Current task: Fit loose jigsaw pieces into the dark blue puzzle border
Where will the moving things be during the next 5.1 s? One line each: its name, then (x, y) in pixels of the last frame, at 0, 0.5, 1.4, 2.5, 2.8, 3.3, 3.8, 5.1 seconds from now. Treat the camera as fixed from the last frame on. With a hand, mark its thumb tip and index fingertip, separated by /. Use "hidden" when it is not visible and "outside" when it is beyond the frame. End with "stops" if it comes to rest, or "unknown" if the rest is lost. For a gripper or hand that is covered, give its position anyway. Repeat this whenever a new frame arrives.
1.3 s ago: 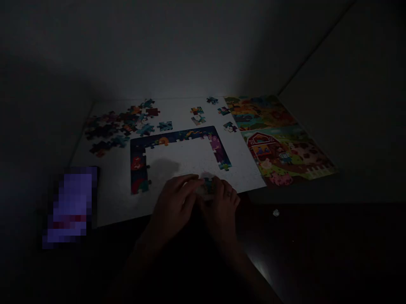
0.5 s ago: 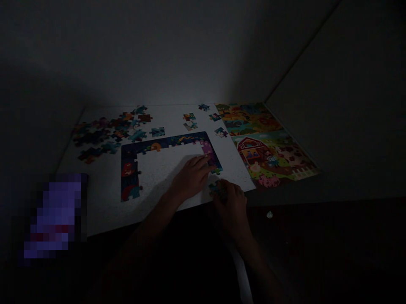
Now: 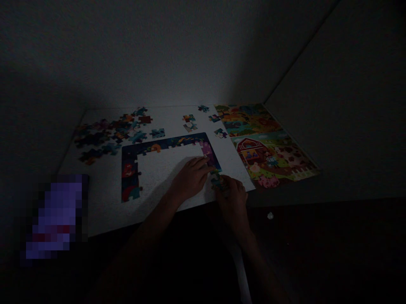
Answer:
left hand: (206, 173)/(215, 169) (206, 173)/(214, 170) (206, 174)/(215, 169) (207, 176)/(216, 175) (207, 176)/(215, 175) (167, 182)/(179, 174) (142, 181)/(144, 170) (142, 181)/(143, 170)
right hand: (219, 189)/(221, 177) (219, 184)/(221, 175) (218, 184)/(220, 175) (219, 181)/(218, 172) (222, 180)/(219, 172) (227, 180)/(222, 170) (228, 162)/(223, 156) (187, 131)/(198, 127)

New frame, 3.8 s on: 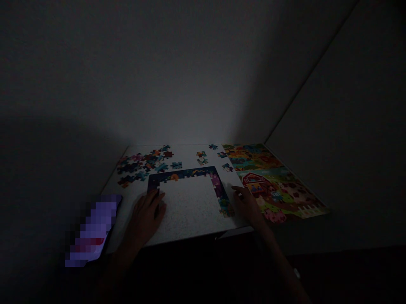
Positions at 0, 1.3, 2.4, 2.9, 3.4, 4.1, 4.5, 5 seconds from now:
white and teal jigsaw piece: (202, 160) (202, 161) (204, 159) (199, 166) (193, 177) (194, 187) (195, 191) (197, 194)
left hand: (162, 204)/(164, 195) (162, 204)/(164, 195) (162, 204)/(163, 195) (163, 203)/(163, 195) (163, 204)/(164, 196) (170, 211)/(174, 202) (194, 210)/(196, 195) (196, 205)/(197, 187)
right hand: (235, 193)/(231, 187) (200, 164)/(209, 161) (206, 159)/(208, 158) (201, 163)/(206, 162) (197, 175)/(199, 172) (197, 186)/(197, 184) (198, 190)/(197, 189) (203, 172)/(201, 171)

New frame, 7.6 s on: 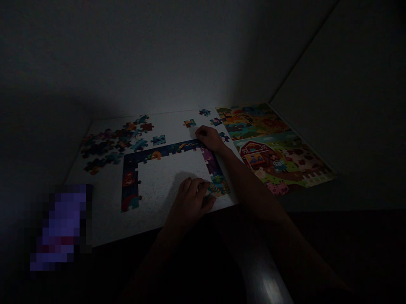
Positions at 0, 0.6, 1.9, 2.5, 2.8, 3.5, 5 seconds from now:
teal, purple and white jigsaw piece: (224, 137) (224, 137) (224, 137) (224, 137) (224, 137) (222, 137) (215, 135)
left hand: (212, 197)/(211, 186) (212, 197)/(211, 185) (209, 199)/(210, 182) (167, 185)/(168, 172) (140, 181)/(139, 171) (136, 181)/(141, 173) (135, 182)/(139, 174)
right hand: (197, 136)/(195, 135) (198, 136)/(195, 135) (211, 125)/(210, 125) (226, 124)/(224, 121) (227, 126)/(224, 122) (221, 139)/(224, 135) (218, 139)/(221, 134)

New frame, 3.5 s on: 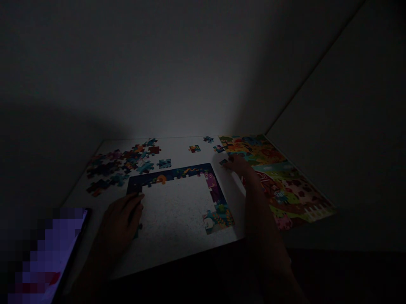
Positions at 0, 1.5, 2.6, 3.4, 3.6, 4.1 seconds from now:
teal, purple and white jigsaw piece: (225, 163) (219, 161) (196, 171) (190, 201) stops
left hand: (141, 207)/(145, 197) (140, 208)/(143, 198) (141, 208)/(144, 198) (139, 207)/(144, 199) (137, 207)/(142, 200) (176, 224)/(183, 214)
right hand: (224, 165)/(226, 161) (222, 165)/(225, 161) (201, 173)/(198, 170) (189, 197)/(186, 194) (187, 198)/(185, 196) (219, 198)/(216, 195)

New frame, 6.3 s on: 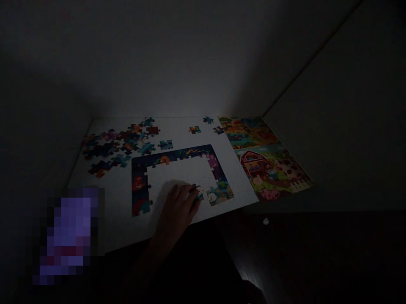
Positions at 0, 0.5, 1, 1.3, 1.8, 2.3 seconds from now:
teal, purple and white jigsaw piece: (198, 193) (204, 198) (208, 201) stops
left hand: (198, 199)/(200, 193) (203, 206)/(203, 199) (205, 207)/(203, 199) (204, 207)/(204, 199) stops

